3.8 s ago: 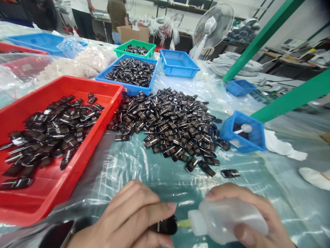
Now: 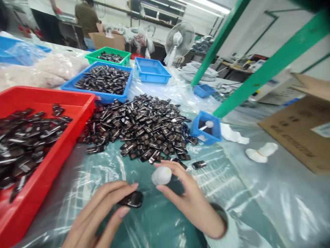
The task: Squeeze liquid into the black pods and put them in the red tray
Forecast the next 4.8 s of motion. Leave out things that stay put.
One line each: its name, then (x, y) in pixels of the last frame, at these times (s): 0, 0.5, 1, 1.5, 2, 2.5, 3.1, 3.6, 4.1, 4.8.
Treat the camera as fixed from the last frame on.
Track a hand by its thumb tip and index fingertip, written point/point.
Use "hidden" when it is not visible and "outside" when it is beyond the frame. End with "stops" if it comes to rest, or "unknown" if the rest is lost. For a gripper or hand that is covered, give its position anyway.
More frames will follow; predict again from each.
black pod: (131, 200) (133, 203) (135, 207) (134, 202) (138, 207) (139, 210) (141, 215) (139, 221) hidden hidden
right hand: (159, 188)/(159, 165) (196, 153)/(195, 146) (200, 148)/(200, 141) (198, 184)/(203, 191) (152, 227)/(153, 216) (147, 218)/(151, 211) (147, 217)/(153, 214) (143, 221)/(148, 213) (166, 181)/(176, 159) (157, 181)/(158, 167)

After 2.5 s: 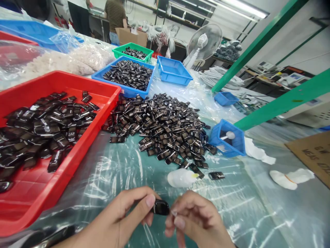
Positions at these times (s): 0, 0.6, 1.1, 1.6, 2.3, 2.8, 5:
translucent squeeze bottle with yellow nozzle: (181, 178) (181, 178) (181, 178) (181, 178) (184, 180) (195, 181) hidden
black pod: (160, 207) (161, 213) (160, 218) hidden hidden hidden hidden
black pod: hidden hidden hidden hidden (143, 155) (142, 177) (151, 199)
left hand: (158, 193)/(155, 221) (157, 199)/(158, 224) (158, 204)/(167, 221) (55, 133)/(54, 105) (142, 163)/(143, 152) (149, 176)/(150, 184) (158, 205)/(164, 191)
right hand: (172, 218)/(176, 212) (172, 216)/(173, 215) (167, 220)/(166, 212) (187, 185)/(202, 165) (176, 183)/(178, 168) (191, 181)/(189, 166) unknown

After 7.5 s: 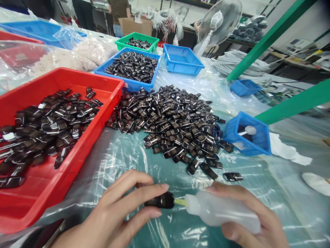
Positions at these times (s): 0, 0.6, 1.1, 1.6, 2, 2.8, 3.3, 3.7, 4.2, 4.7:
translucent squeeze bottle with yellow nozzle: (223, 211) (224, 200) (190, 176) (190, 176) (190, 176) (190, 176) (189, 173) (198, 172) (214, 186) (229, 214)
black pod: (161, 200) (154, 186) (149, 177) (156, 188) (163, 210) (170, 219) hidden hidden hidden hidden
black pod: hidden hidden hidden hidden hidden hidden hidden (157, 168) (155, 186) (158, 190)
left hand: (155, 207)/(167, 189) (148, 190)/(160, 176) (145, 180)/(156, 173) (151, 190)/(163, 183) (155, 213)/(169, 196) unknown
right hand: (222, 224)/(207, 192) (221, 198)/(208, 179) (196, 191)/(206, 179) (173, 219)/(167, 227) (189, 220)/(187, 224) outside/(167, 236) (188, 176)/(194, 161) (195, 176)/(196, 161) (212, 184)/(200, 165) (229, 218)/(212, 189)

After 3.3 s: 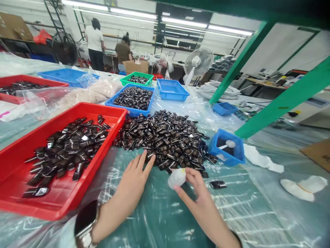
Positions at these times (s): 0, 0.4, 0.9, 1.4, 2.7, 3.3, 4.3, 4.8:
translucent squeeze bottle with yellow nozzle: (177, 178) (183, 177) (190, 182) (193, 193) (190, 197) (188, 195) stops
black pod: hidden (153, 177) (152, 189) (153, 190) (155, 201) (155, 202) (156, 197) (156, 197)
left hand: (145, 168)/(153, 158) (151, 174)/(156, 174) (153, 186)/(151, 204) (152, 188)/(160, 193) (162, 207)/(163, 195) (161, 209)/(163, 197) (154, 202)/(163, 185) (153, 200)/(163, 187)
right hand: (178, 183)/(182, 170) (183, 181)/(184, 170) (191, 183)/(184, 172) (196, 201)/(190, 186) (195, 202)/(188, 194) (193, 200)/(187, 195) (197, 207)/(190, 190) (194, 209)/(189, 191)

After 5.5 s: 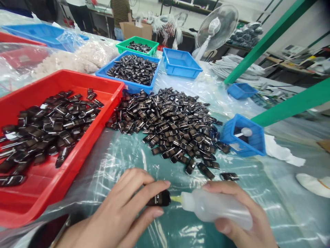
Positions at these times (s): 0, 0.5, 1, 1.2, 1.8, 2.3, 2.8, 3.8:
translucent squeeze bottle with yellow nozzle: (217, 207) (214, 187) (184, 172) (184, 172) (184, 172) (184, 172) (184, 172) (185, 169)
black pod: (159, 198) (147, 172) (139, 162) (142, 165) (149, 182) (155, 195) hidden hidden
left hand: (158, 204)/(168, 185) (143, 177)/(156, 164) (138, 166)/(148, 153) (140, 171)/(151, 161) (144, 187)/(159, 172) (147, 196)/(162, 181) unknown
right hand: (218, 216)/(205, 191) (207, 193)/(203, 171) (188, 187)/(191, 182) (162, 183)/(151, 173) (170, 183)/(166, 186) (164, 194)/(165, 191) (212, 199)/(202, 205) (188, 174)/(187, 163)

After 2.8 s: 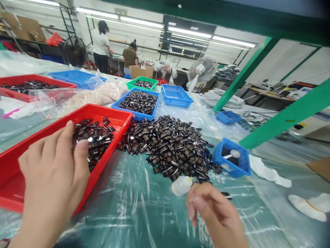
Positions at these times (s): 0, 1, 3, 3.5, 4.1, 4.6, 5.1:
translucent squeeze bottle with yellow nozzle: (181, 186) (182, 187) hidden (196, 210) (195, 206) (196, 202) (196, 201)
black pod: hidden (158, 171) (158, 207) (158, 208) (157, 207) (161, 200) (161, 202)
right hand: (193, 197)/(190, 206) (184, 190)/(184, 181) unknown

